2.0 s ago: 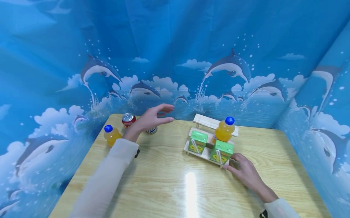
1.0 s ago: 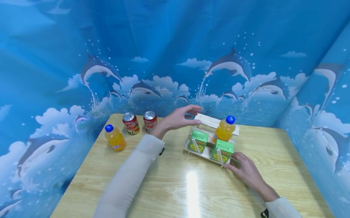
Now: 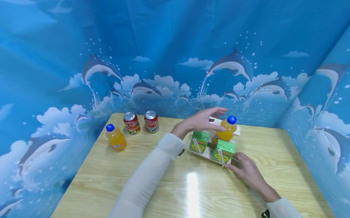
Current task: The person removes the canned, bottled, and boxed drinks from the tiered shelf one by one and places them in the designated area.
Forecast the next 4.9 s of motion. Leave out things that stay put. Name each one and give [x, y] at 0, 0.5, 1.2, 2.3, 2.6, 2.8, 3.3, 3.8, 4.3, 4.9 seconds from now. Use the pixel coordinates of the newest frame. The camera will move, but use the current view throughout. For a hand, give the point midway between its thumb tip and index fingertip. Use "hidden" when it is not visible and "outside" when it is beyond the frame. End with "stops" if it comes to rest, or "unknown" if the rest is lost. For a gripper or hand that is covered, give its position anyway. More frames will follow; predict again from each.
orange soda bottle with blue cap: [227, 130] [227, 130] [227, 130] [228, 127] [226, 123] [224, 120] [211, 113] [194, 111] [179, 116] [165, 120]
left hand: [227, 119] [232, 124] [233, 127] [233, 121] [231, 117] [228, 113] [214, 107] [197, 105] [182, 110] [167, 114]

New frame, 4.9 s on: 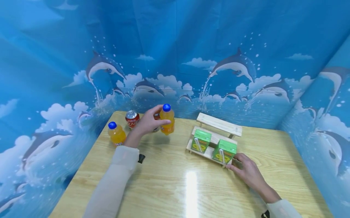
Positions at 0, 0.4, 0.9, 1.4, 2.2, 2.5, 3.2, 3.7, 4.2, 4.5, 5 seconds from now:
orange soda bottle with blue cap: [167, 119] [159, 123] [149, 127] [144, 130] [142, 132] stops
left hand: [170, 113] [160, 117] [150, 120] [144, 122] [141, 124] [142, 123] [146, 113] [157, 110] [177, 117] [188, 124] [201, 132]

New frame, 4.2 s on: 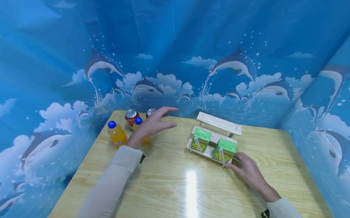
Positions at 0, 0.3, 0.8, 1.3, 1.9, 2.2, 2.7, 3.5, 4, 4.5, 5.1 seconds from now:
green juice box with straw: [201, 140] [201, 140] [201, 140] [200, 141] [200, 141] [196, 141] [181, 139] [157, 140] [146, 143] [133, 148] [124, 151]
left hand: [177, 117] [188, 123] [201, 131] [205, 136] [204, 136] [200, 136] [184, 133] [159, 133] [147, 137] [134, 140] [124, 144]

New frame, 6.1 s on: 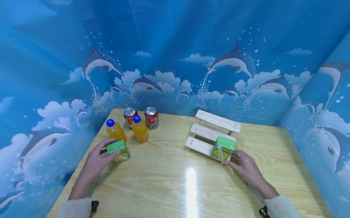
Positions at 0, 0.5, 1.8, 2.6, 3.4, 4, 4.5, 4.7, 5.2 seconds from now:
green juice box with straw: [224, 148] [224, 148] [224, 148] [224, 148] [224, 148] [224, 149] [224, 150] [223, 149] [210, 144]
left hand: [118, 143] [119, 139] [167, 136] [199, 138] [219, 144] [226, 145] [225, 146] [224, 145] [210, 140]

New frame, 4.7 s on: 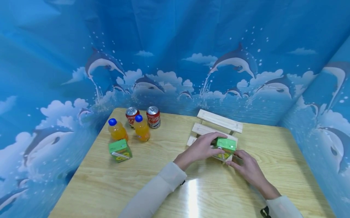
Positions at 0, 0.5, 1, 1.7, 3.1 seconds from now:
green juice box with straw: [225, 149] [212, 144] [192, 140] [168, 137] [151, 142]
left hand: [226, 145] [212, 139] [192, 136] [167, 133] [150, 137]

